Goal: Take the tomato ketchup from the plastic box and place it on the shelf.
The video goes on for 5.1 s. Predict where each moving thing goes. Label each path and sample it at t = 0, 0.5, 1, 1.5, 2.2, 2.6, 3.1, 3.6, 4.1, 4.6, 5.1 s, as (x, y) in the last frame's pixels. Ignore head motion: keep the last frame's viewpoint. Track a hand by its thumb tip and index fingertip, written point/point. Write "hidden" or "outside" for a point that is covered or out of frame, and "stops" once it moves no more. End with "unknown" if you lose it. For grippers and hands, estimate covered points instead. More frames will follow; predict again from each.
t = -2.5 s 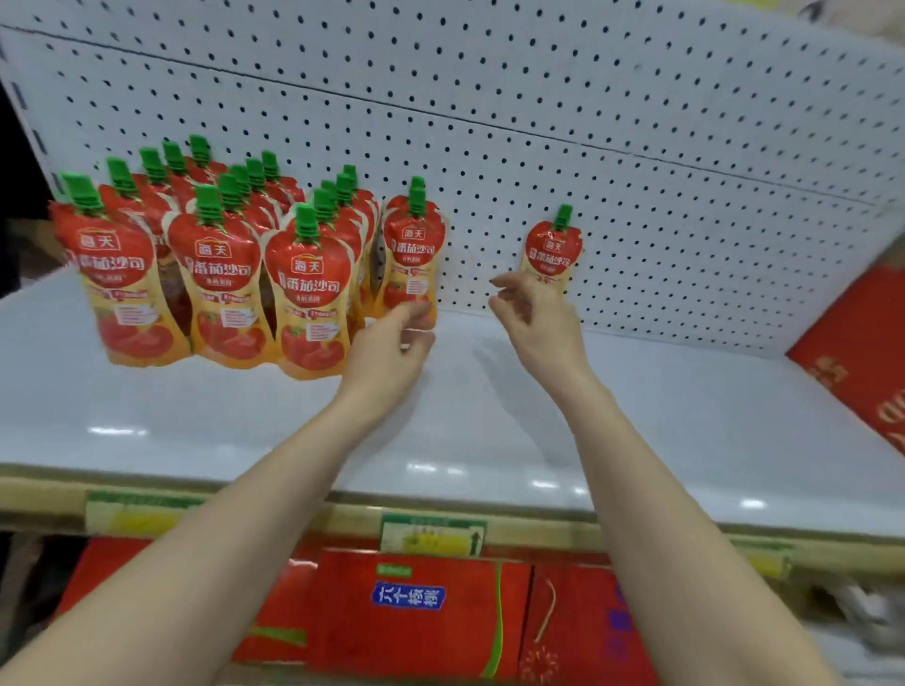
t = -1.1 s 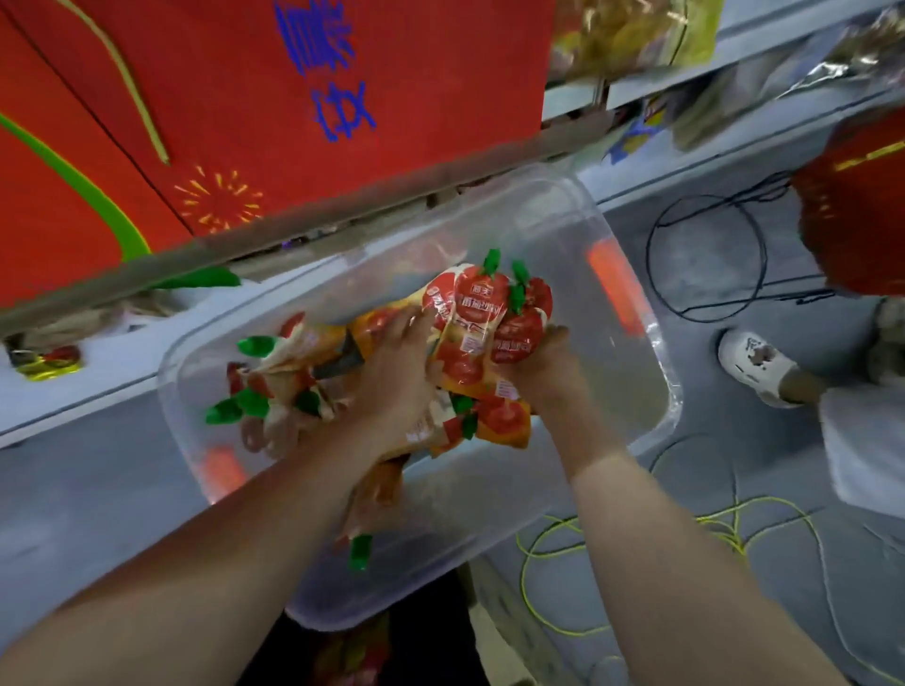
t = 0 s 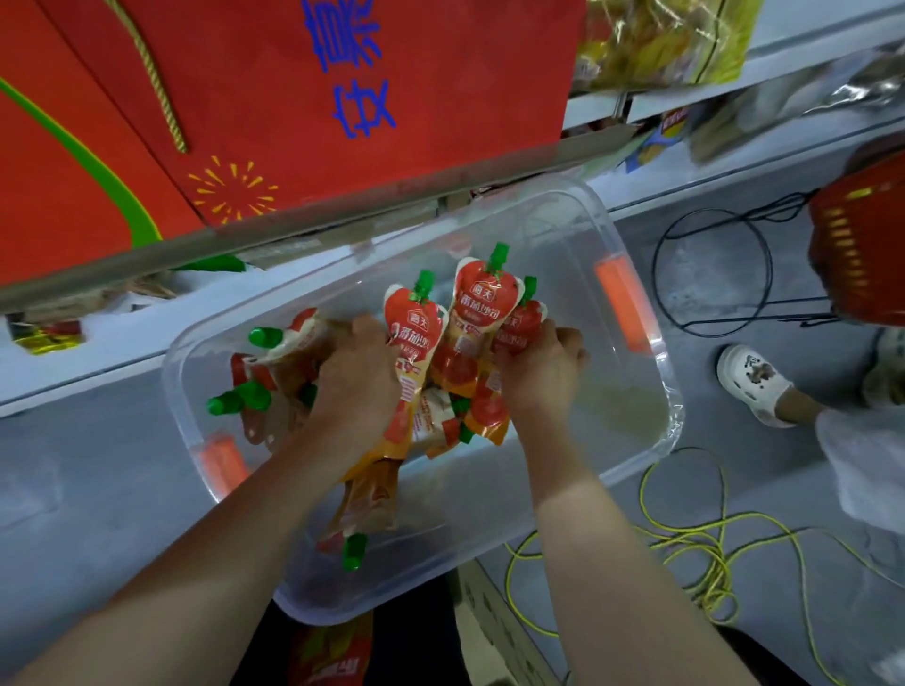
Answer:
red ketchup pouch with green cap: (404, 361) (391, 396) outside hidden hidden hidden hidden hidden hidden hidden hidden
red ketchup pouch with green cap: (509, 354) (500, 376) outside hidden hidden hidden hidden hidden hidden hidden hidden
left hand: (394, 339)/(378, 328) (392, 370)/(393, 346) outside unknown
right hand: (502, 345)/(530, 337) (503, 352)/(515, 333) outside unknown

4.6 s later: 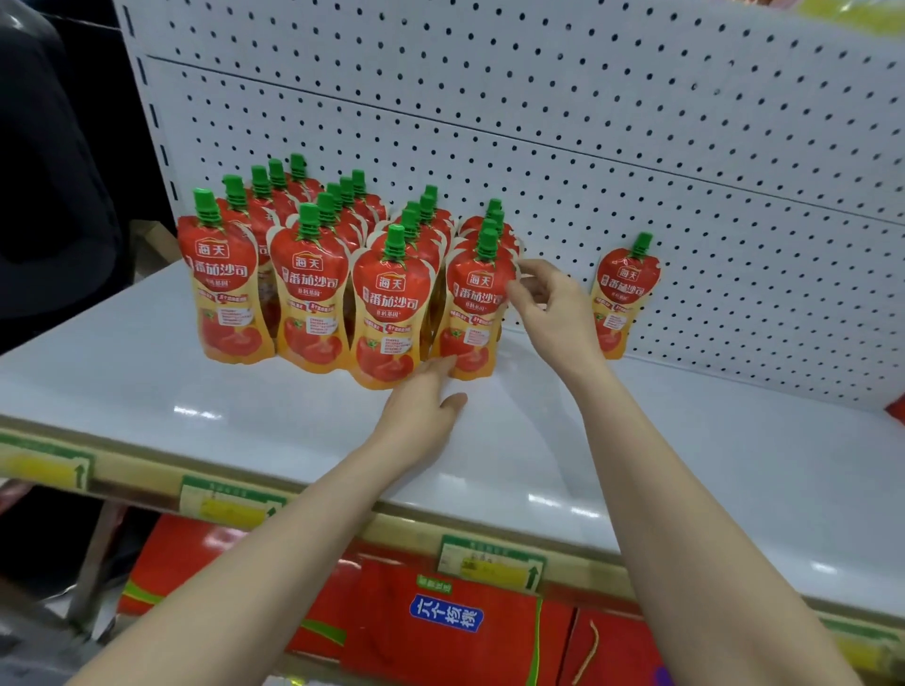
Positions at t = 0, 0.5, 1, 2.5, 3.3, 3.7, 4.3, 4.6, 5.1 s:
red ketchup pouch with green cap: (475, 311) (470, 276) stops
red ketchup pouch with green cap: hidden hidden hidden outside outside outside (317, 389) (348, 368) (406, 386)
red ketchup pouch with green cap: outside outside outside outside outside outside (496, 373) (476, 335) (476, 331)
left hand: (462, 391)/(454, 352) (506, 582)/(532, 559) outside outside outside outside/(396, 653) (317, 367)/(311, 349) (344, 351)/(340, 326) (405, 368)/(402, 340)
right hand: (509, 278)/(510, 264) (659, 623)/(655, 581) outside outside outside outside (502, 352)/(506, 350) (480, 313)/(489, 307) (527, 292)/(549, 291)

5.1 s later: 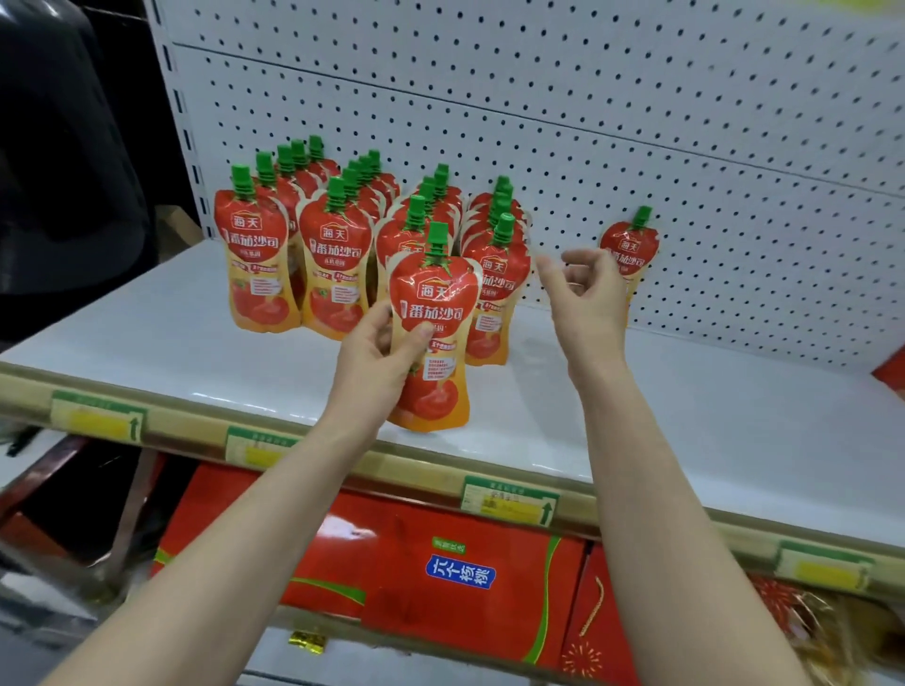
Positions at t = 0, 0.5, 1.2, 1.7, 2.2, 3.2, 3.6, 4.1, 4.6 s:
red ketchup pouch with green cap: (431, 339) (606, 343) (562, 268) (556, 263) (553, 261) hidden hidden hidden hidden
left hand: (431, 322)/(427, 298) (551, 371)/(555, 342) (557, 322)/(539, 284) (550, 321)/(533, 283) (550, 320)/(531, 281) outside outside outside outside
right hand: (540, 253)/(558, 255) (639, 302)/(638, 300) (587, 238)/(581, 253) (579, 227)/(589, 253) (577, 230)/(580, 251) outside outside outside outside

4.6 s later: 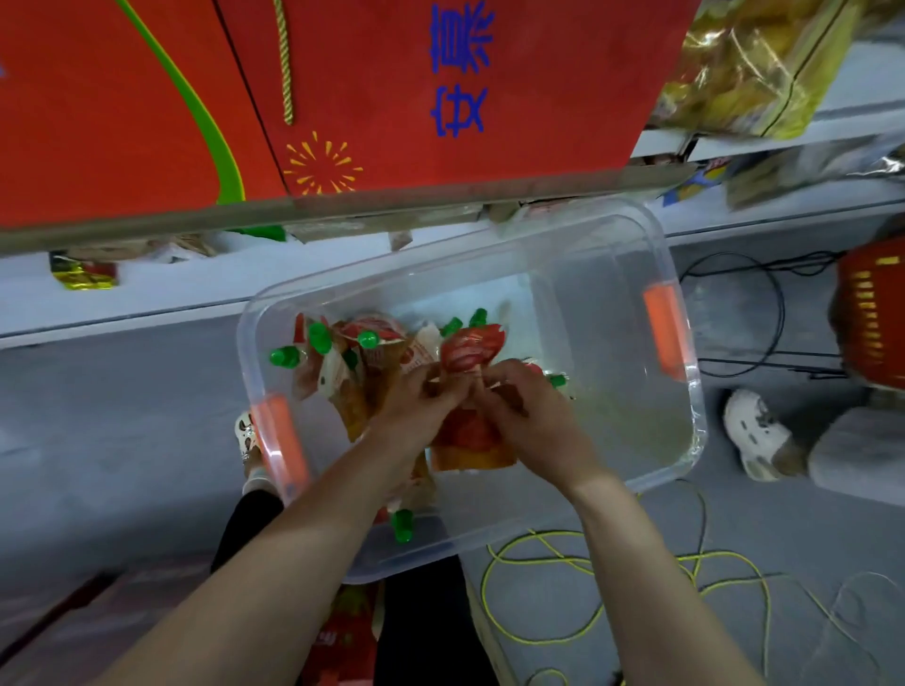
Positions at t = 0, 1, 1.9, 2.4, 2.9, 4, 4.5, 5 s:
red ketchup pouch with green cap: (471, 396) (422, 420) (427, 421) (286, 561) hidden hidden hidden hidden
left hand: (485, 365)/(468, 367) (433, 411)/(413, 375) (435, 396)/(429, 372) (328, 445)/(328, 388) unknown
right hand: (479, 388)/(479, 391) (539, 325)/(538, 337) (516, 349)/(536, 339) (637, 407)/(628, 360) unknown

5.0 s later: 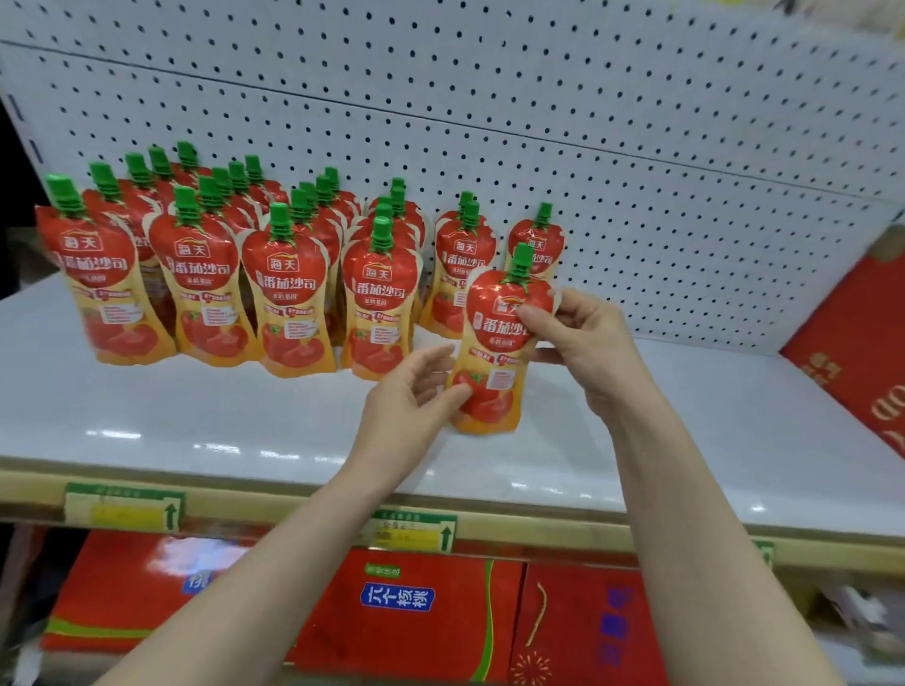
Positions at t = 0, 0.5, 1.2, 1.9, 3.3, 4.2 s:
red ketchup pouch with green cap: (499, 349) (472, 303) (462, 289) (454, 272) stops
left hand: (469, 382)/(458, 344) (471, 380)/(457, 340) (472, 368)/(448, 324) (538, 404)/(542, 370) outside outside
right hand: (520, 308)/(515, 308) (492, 267)/(485, 266) (480, 254)/(473, 254) (623, 382)/(610, 360) outside outside

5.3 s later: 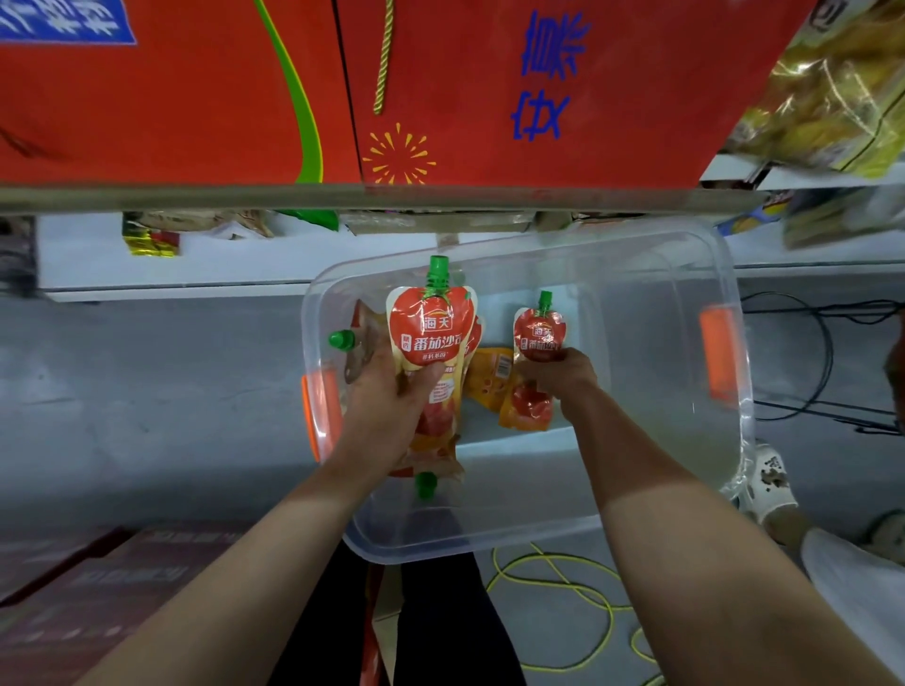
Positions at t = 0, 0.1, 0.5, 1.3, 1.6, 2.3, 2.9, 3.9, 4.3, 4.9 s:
red ketchup pouch with green cap: (433, 365) (431, 367) (420, 351) hidden hidden hidden hidden hidden hidden hidden
red ketchup pouch with green cap: (534, 368) (537, 370) (580, 368) hidden hidden hidden hidden hidden hidden hidden
left hand: (442, 357)/(421, 321) (439, 357)/(419, 320) (415, 337)/(406, 324) unknown
right hand: (510, 368)/(534, 360) (510, 369)/(535, 359) (560, 355)/(569, 340) unknown

